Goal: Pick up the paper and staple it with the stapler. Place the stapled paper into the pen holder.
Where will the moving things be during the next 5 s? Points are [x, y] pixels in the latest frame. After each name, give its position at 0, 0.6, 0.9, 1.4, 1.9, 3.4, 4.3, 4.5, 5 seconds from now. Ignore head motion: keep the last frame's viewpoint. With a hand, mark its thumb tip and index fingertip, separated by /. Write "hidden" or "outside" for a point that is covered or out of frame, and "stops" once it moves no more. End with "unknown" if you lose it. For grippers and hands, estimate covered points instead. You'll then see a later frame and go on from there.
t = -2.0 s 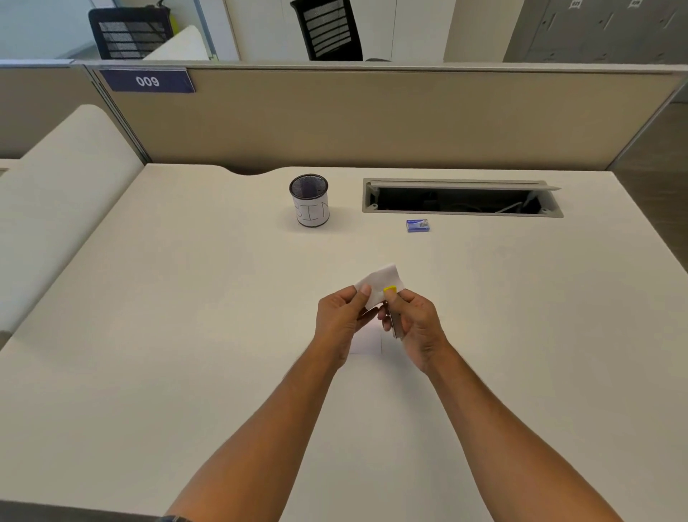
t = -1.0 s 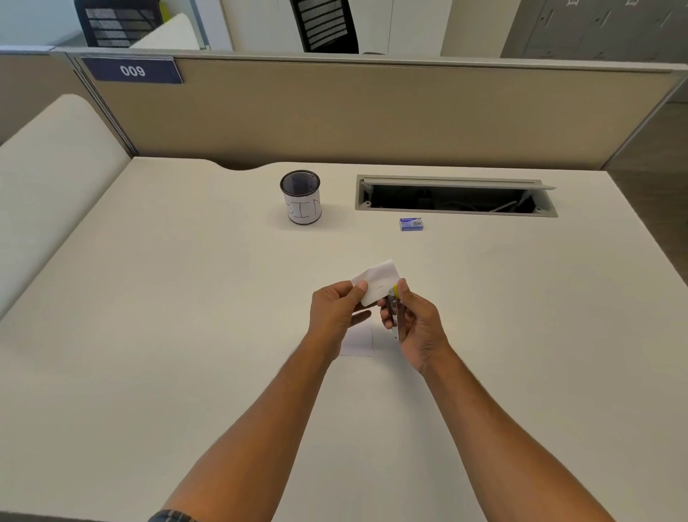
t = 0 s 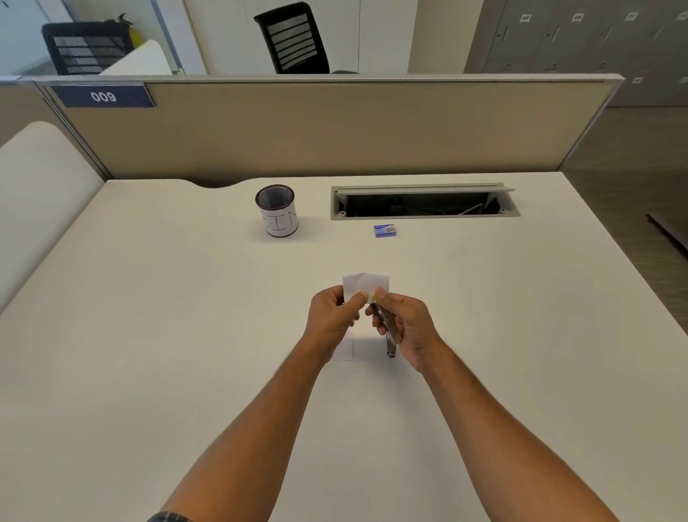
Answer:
folded white paper: [365, 285] [360, 289] [352, 302] [349, 307] [349, 311] [283, 194] [281, 205] stops
yellow-tipped metal stapler: [383, 316] [391, 307] [385, 301] [382, 298] [379, 299] [283, 171] [282, 181] [284, 192] [326, 269]
left hand: [363, 295]/[365, 305] [349, 297]/[350, 289] [333, 309]/[344, 291] [337, 301]/[332, 288] [338, 309]/[334, 294] [278, 228]/[260, 197] [292, 236]/[271, 205] [292, 238]/[269, 207] [326, 295]/[321, 269]
right hand: [376, 289]/[366, 308] [383, 275]/[370, 294] [364, 289]/[363, 290] [358, 301]/[362, 294] [353, 303]/[357, 296] [290, 194]/[293, 196] [280, 194]/[294, 201] [282, 185]/[295, 214] [318, 265]/[322, 285]

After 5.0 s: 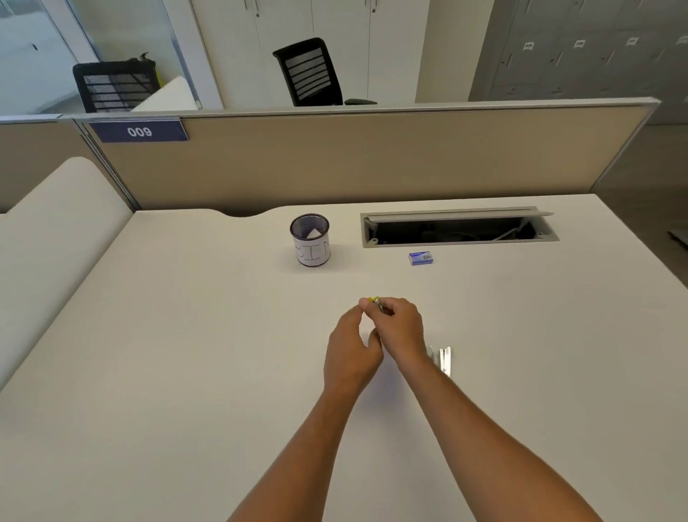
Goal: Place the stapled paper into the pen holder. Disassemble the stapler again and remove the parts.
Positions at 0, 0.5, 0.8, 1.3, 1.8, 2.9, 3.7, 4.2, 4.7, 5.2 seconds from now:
yellow-tipped metal stapler: [381, 306] [447, 346] [487, 350] [495, 359] [510, 373] stops
silver metal stapler: [442, 361] [442, 361] [442, 361] [442, 361] [442, 361] [438, 383] [449, 354] [437, 336] [434, 354] [440, 358]
left hand: [373, 331]/[364, 302] [424, 379]/[419, 356] [416, 388]/[409, 363] [411, 392]/[402, 367] [412, 392]/[401, 365] [430, 360]/[434, 354] [409, 354]/[411, 353] [397, 345]/[393, 338] [404, 365]/[440, 337] [402, 375]/[447, 346]
right hand: [364, 298]/[367, 320] [426, 342]/[450, 364] [477, 347]/[487, 361] [482, 353]/[500, 366] [426, 357]/[454, 360] [427, 371]/[414, 375] [470, 312]/[455, 325] [465, 323]/[451, 327] [451, 331]/[431, 347] [454, 335]/[433, 350]

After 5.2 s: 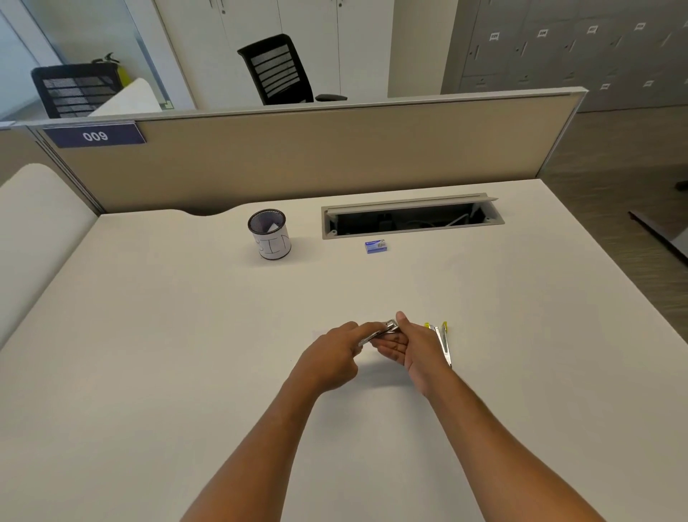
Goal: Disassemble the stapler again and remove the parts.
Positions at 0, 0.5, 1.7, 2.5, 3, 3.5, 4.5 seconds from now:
silver metal stapler: [375, 334] [371, 338] [374, 330] [360, 345] [358, 357] [365, 351] [382, 350]
left hand: [348, 353]/[386, 324] [356, 353]/[376, 334] [365, 333]/[356, 324] [362, 337]/[367, 348] [366, 341]/[379, 347] [368, 355]/[388, 328] [382, 354]/[388, 352]
right hand: [396, 314]/[379, 329] [387, 319]/[372, 335] [385, 313]/[371, 331] [374, 320]/[367, 334] [387, 322]/[385, 334] [386, 301]/[379, 306] [415, 329]/[410, 331]

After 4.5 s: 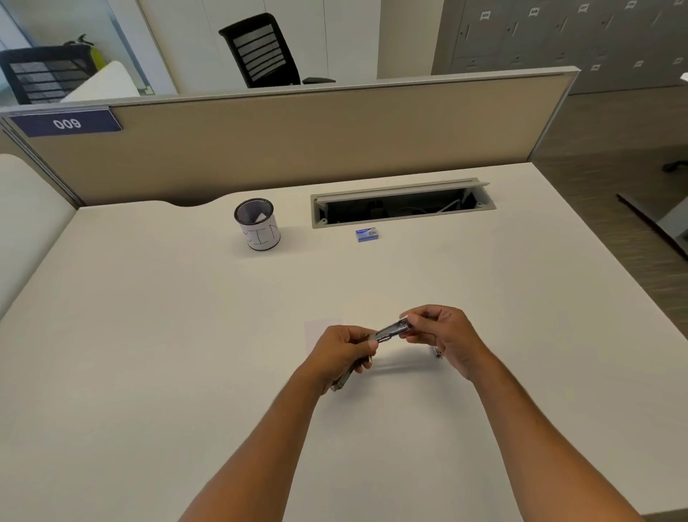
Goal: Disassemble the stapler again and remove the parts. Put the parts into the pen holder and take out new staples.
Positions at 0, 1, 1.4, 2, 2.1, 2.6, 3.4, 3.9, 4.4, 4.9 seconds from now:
silver metal stapler: [374, 340] [388, 377] [383, 354] [383, 349] [384, 349] [379, 367] [378, 369] [370, 374] stops
left hand: [374, 344]/[380, 341] [374, 377]/[382, 372] [389, 369]/[384, 353] [366, 350]/[377, 362] [364, 348]/[376, 359] [369, 367]/[371, 363] [372, 375]/[380, 360] [370, 375]/[379, 346] [278, 267]/[278, 235] [258, 248]/[249, 211]
right hand: [407, 318]/[402, 319] [407, 388]/[402, 377] [399, 347]/[395, 349] [392, 338]/[397, 337] [393, 358]/[393, 343] [390, 370]/[390, 366] [391, 389]/[390, 387] [380, 373]/[378, 373] [294, 246]/[296, 247] [261, 203]/[256, 206]

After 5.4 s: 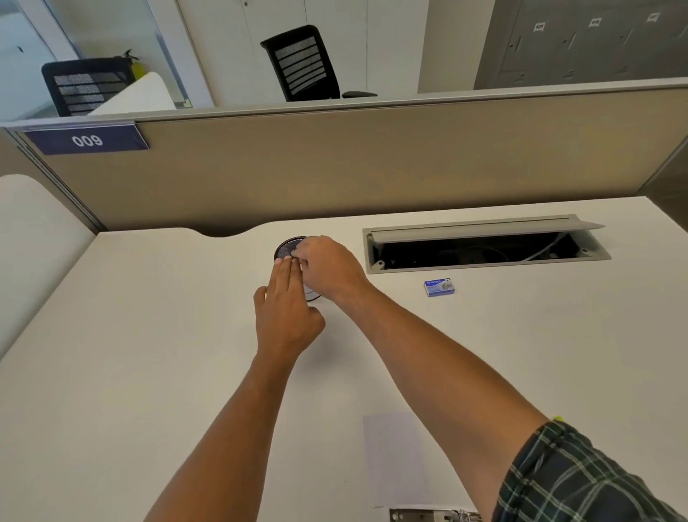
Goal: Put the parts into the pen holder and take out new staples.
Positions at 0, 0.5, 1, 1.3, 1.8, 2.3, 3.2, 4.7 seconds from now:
left hand: [305, 310]/[294, 259] [412, 294]/[414, 262] [432, 301]/[432, 287] [432, 303]/[431, 286] stops
right hand: [304, 255]/[296, 257] [452, 264]/[451, 256] [446, 298]/[450, 281] [444, 303]/[449, 283] [457, 297]/[456, 289] [462, 292]/[460, 288] [463, 286]/[462, 288] [469, 291]/[465, 282]

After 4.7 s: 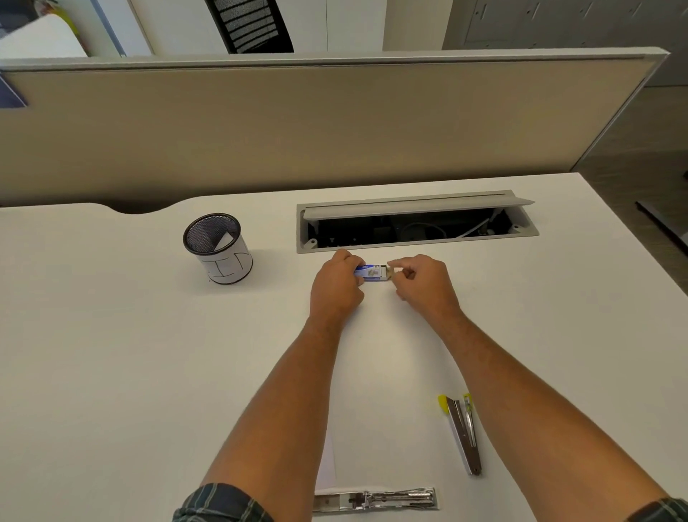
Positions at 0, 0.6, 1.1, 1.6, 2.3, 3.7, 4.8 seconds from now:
right hand: [398, 270]/[396, 261] [399, 269]/[397, 270] [397, 278]/[395, 273] [392, 276]/[396, 273] [387, 278]/[392, 271] [382, 272]/[391, 278] [381, 280]/[380, 276]

